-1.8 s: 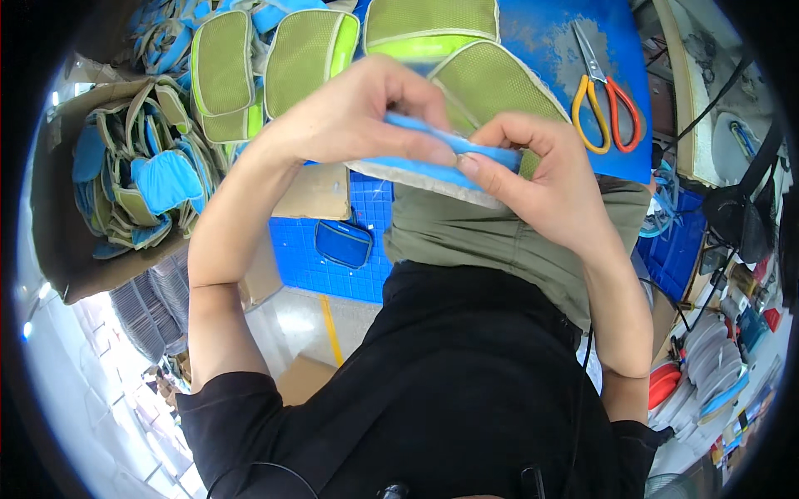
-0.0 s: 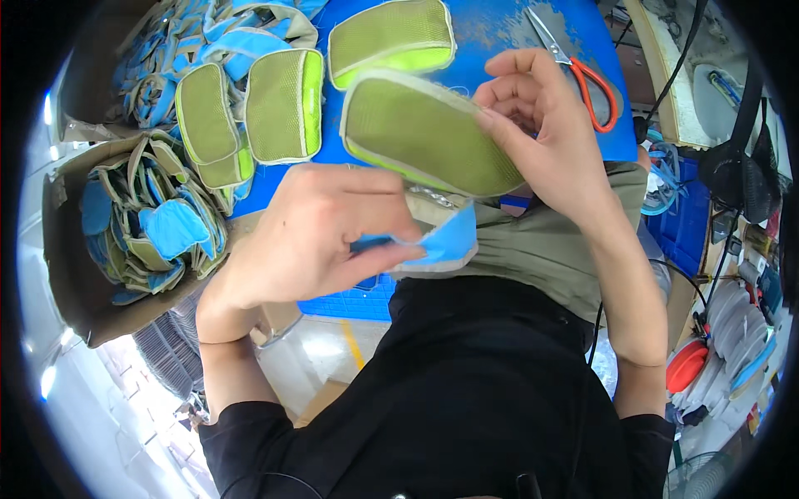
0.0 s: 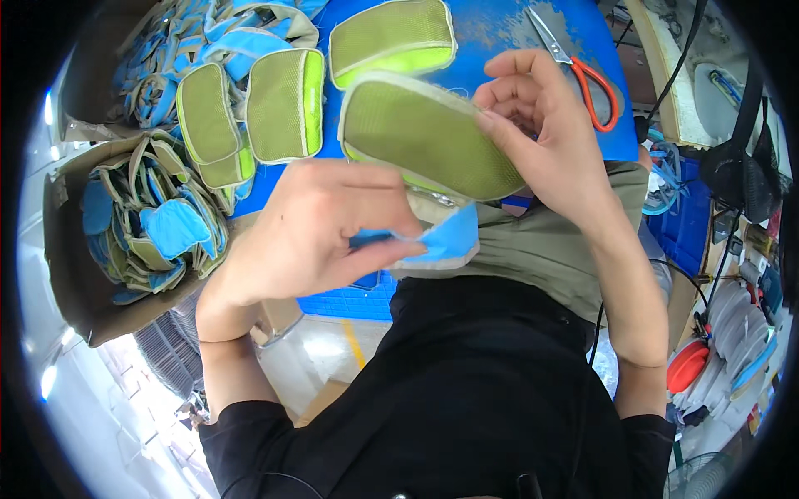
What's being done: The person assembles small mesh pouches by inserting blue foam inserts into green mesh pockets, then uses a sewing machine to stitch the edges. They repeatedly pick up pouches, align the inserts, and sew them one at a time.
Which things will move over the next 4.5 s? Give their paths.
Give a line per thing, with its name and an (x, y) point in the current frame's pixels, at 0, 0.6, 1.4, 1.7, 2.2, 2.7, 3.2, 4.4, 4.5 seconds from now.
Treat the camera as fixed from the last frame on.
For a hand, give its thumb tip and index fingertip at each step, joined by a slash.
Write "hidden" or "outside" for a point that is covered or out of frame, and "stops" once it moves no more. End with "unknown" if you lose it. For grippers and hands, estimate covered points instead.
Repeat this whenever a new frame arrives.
blue and beige zippered fabric loop: (433, 236) (416, 196) (409, 188) (410, 184) (414, 161) (417, 197) (426, 202) outside outside
green mesh pouch panel: (431, 135) (438, 144) (448, 157) (446, 152) (437, 160) (449, 168) (431, 130) outside outside
left hand: (403, 254)/(396, 236) (411, 177)/(415, 163) (400, 170)/(392, 158) (393, 162)/(385, 153) (383, 169)/(370, 174) (388, 174)/(377, 175) (396, 137)/(362, 134) unknown
right hand: (485, 119)/(493, 77) (469, 171)/(451, 166) (451, 173)/(474, 166) (450, 165)/(474, 162) (454, 170)/(480, 167) (455, 177)/(471, 164) (484, 180)/(486, 177) outside outside

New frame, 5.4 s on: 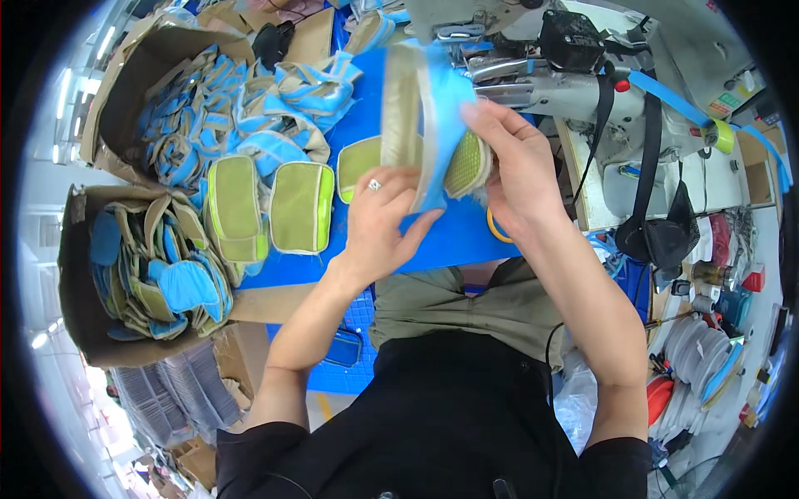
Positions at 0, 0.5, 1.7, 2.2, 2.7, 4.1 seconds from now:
blue and beige zippered fabric loop: (428, 125) (459, 188) (442, 124) (441, 130) (456, 125) (435, 125)
green mesh pouch panel: (464, 160) (439, 192) (490, 151) (486, 160) (475, 146) (484, 159)
left hand: (430, 205)/(424, 191) (417, 199)/(423, 168) (459, 158)/(467, 142) (429, 47)/(430, 65) (463, 25)/(472, 46) (437, 40)/(450, 39)
right hand: (471, 111)/(465, 109) (490, 232)/(473, 221) (466, 92)/(461, 103) (470, 93)/(463, 102) (479, 90)/(470, 98) (472, 93)/(462, 104)

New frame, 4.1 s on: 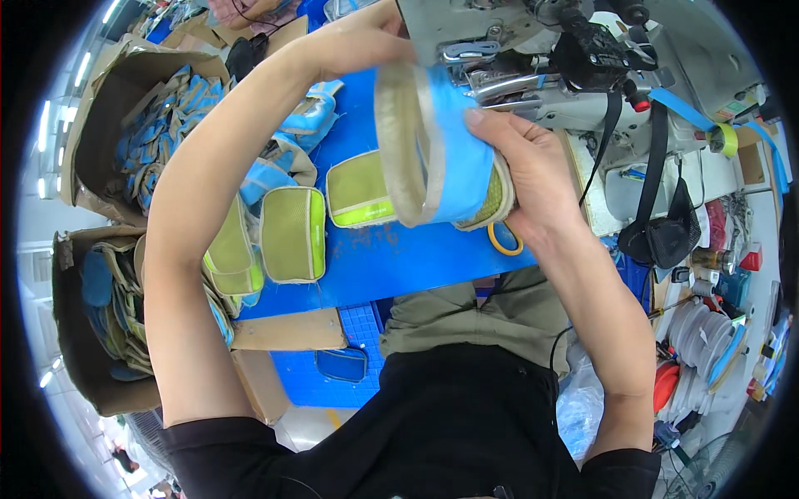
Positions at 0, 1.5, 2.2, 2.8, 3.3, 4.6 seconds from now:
blue and beige zippered fabric loop: (433, 147) (447, 165) (414, 172) (446, 171) (445, 132) (447, 165)
green mesh pouch panel: (491, 187) (482, 171) (460, 152) (484, 174) (491, 197) (477, 176)
left hand: (429, 50)/(442, 46) (427, 179)/(445, 115) (427, 111)/(423, 85) (456, 161)/(464, 136) (476, 173)/(482, 149) (472, 172)/(475, 149)
right hand: (475, 113)/(464, 125) (486, 194)/(485, 172) (487, 164)/(499, 148) (487, 165)/(471, 149) (491, 174)/(477, 150) (466, 166)/(470, 150)

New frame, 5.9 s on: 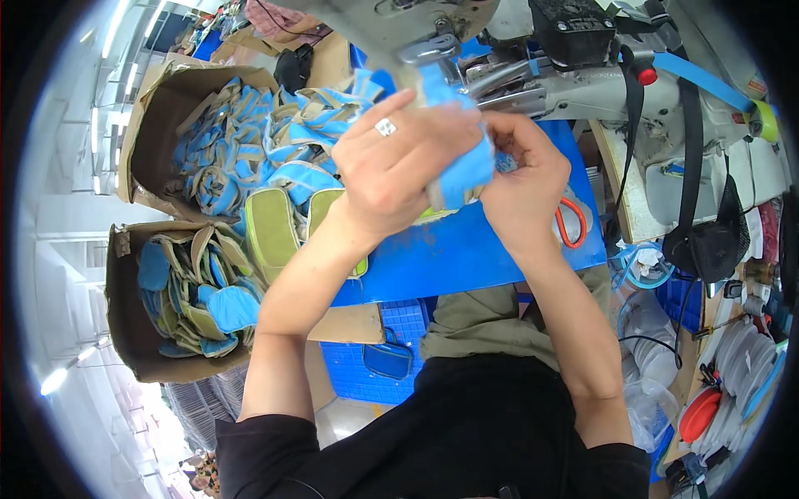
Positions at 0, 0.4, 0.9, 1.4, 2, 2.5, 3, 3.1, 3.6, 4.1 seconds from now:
blue and beige zippered fabric loop: (456, 143) (427, 146) (457, 148) (452, 167) (438, 178) (456, 159) (448, 172) (431, 164) (383, 131) (427, 174)
green mesh pouch panel: hidden (461, 132) hidden hidden (466, 147) (472, 142) (478, 136) (468, 159) (461, 153) (470, 138)
left hand: (461, 149)/(462, 132) (449, 143)/(432, 113) (463, 160)/(468, 146) (461, 141)/(458, 120) (448, 150)/(443, 125) (455, 149)/(458, 134) (463, 174)/(456, 134) (463, 178)/(446, 133) (375, 128)/(370, 92) (458, 176)/(455, 130)
right hand: (469, 145)/(477, 127) (462, 138)/(476, 120) (473, 153)/(478, 134) (472, 147)/(474, 124) (469, 173)/(464, 151) (482, 158)/(476, 138) (472, 151)/(468, 131) stops

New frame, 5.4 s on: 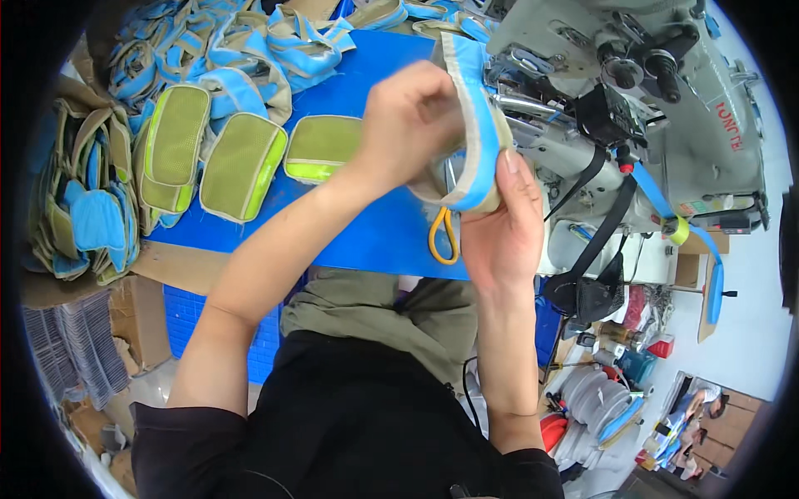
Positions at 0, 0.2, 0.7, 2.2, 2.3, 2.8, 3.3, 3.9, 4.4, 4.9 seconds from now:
blue and beige zippered fabric loop: (468, 125) (445, 131) (428, 131) (439, 141) (441, 149) (431, 136) (443, 158) (433, 148) (438, 151) (450, 141)
green mesh pouch panel: (496, 143) (484, 136) (463, 123) (454, 160) (456, 180) (448, 155) (471, 193) (464, 159) (466, 170) (483, 168)
left hand: (462, 112)/(450, 99) (445, 94)/(442, 79) (452, 135)/(458, 108) (452, 135)/(470, 125) (456, 133)/(474, 122) (444, 121)/(458, 106) (455, 141)/(468, 133) (441, 153)/(453, 125) (439, 189)/(456, 170) (448, 186)/(473, 162)
right hand: (514, 161)/(490, 142) (476, 172)/(460, 179) (465, 136)/(469, 138) (457, 136)/(468, 124) (460, 139)/(468, 126) (448, 136)/(454, 123) (472, 152)/(467, 133) (455, 215)/(462, 183) (455, 202)/(454, 184) (469, 204)/(470, 186)

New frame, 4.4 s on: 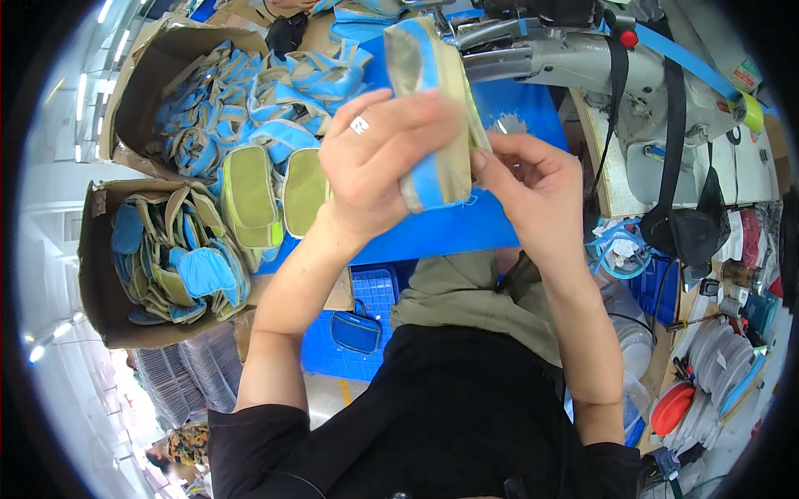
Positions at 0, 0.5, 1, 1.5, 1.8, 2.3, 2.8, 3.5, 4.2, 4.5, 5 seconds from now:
blue and beige zippered fabric loop: (431, 119) (434, 105) (435, 91) (431, 81) (435, 82) (425, 80) (435, 83) (422, 74) (434, 76) (432, 80) (430, 83)
green mesh pouch panel: (474, 125) (484, 115) (477, 102) (470, 79) (469, 80) (464, 81) (472, 87) (453, 74) hidden hidden hidden
left hand: (446, 153)/(447, 129) (453, 147)/(460, 114) (438, 108)/(446, 86) (415, 79)/(404, 55) (423, 92)/(436, 84) (420, 72)/(434, 63) (444, 83)/(455, 82) (424, 63)/(440, 66) (437, 64)/(452, 62) (442, 64)/(445, 56) (441, 69)/(443, 55)
right hand: (474, 160)/(471, 143) (482, 157)/(479, 139) (472, 130)/(468, 117) (471, 98)/(470, 86) (482, 126)/(482, 105) (458, 103)/(464, 75) (469, 111)/(470, 97) (450, 95)/(462, 79) (460, 100)/(466, 84) (459, 91)/(463, 75) (458, 98)/(463, 77)

